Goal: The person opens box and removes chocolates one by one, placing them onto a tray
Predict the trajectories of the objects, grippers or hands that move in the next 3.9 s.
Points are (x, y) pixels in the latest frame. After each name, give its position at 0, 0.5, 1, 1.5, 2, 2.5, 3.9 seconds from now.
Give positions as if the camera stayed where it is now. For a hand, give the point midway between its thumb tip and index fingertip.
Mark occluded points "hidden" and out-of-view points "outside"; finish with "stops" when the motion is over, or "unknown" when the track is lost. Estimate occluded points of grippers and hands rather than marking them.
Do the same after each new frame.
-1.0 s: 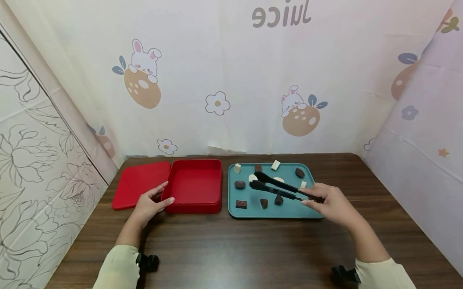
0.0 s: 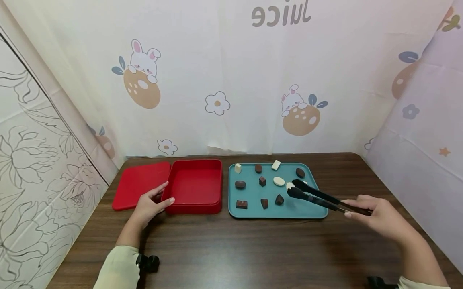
black kitchen tongs: (327, 200) (341, 211) (343, 212) (345, 211) (337, 201) (332, 185) (347, 187)
oval white chocolate: (290, 186) (304, 199) (308, 200) stops
right hand: (352, 210) (369, 221) (371, 222) (373, 222) (362, 215) (354, 200) (371, 201)

